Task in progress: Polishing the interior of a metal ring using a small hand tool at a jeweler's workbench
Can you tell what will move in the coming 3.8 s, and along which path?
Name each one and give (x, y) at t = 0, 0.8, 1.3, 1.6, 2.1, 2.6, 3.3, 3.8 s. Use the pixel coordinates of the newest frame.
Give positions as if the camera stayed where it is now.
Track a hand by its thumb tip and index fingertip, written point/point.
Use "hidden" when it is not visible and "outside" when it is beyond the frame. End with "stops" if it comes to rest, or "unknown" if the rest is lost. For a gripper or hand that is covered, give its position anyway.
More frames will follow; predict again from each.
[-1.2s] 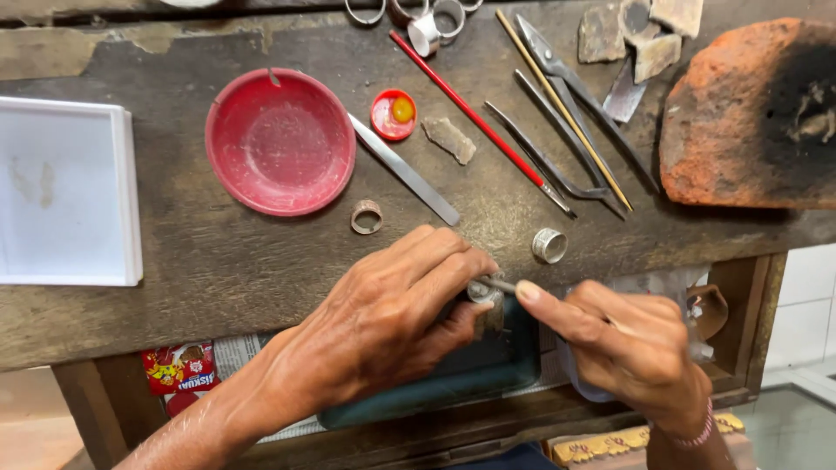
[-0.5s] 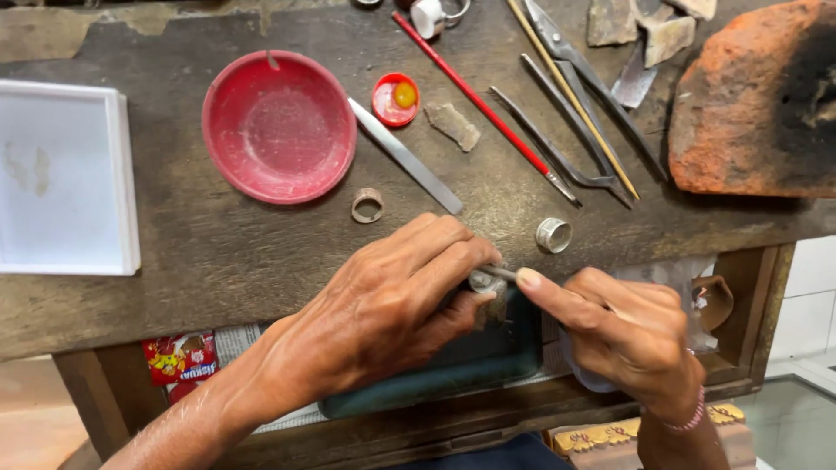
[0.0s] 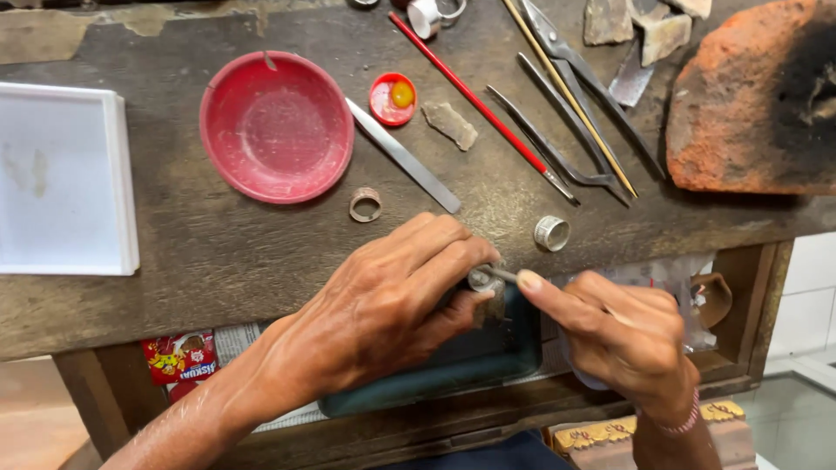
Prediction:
thin metal hand file: (511, 277) (510, 281) (518, 292) (512, 284) (518, 293) (520, 297) (506, 280) (508, 285)
right hand: (567, 295)/(528, 277) (567, 307)/(525, 282) (581, 313)/(534, 295) (578, 308)/(527, 290) (579, 315)/(533, 298) (575, 326)/(536, 303) (572, 314)/(528, 291) (572, 313)/(529, 289)

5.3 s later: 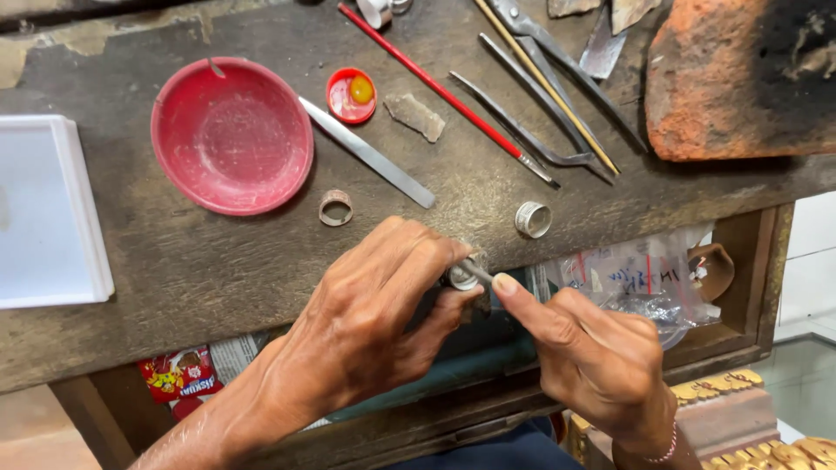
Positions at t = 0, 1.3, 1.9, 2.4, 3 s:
thin metal hand file: (489, 279) (491, 278) (493, 281) (492, 276) (553, 260)
right hand: (542, 303)/(507, 281) (539, 306)/(508, 282) (538, 316)/(510, 290) (540, 309)/(509, 280) (567, 282)/(568, 251)

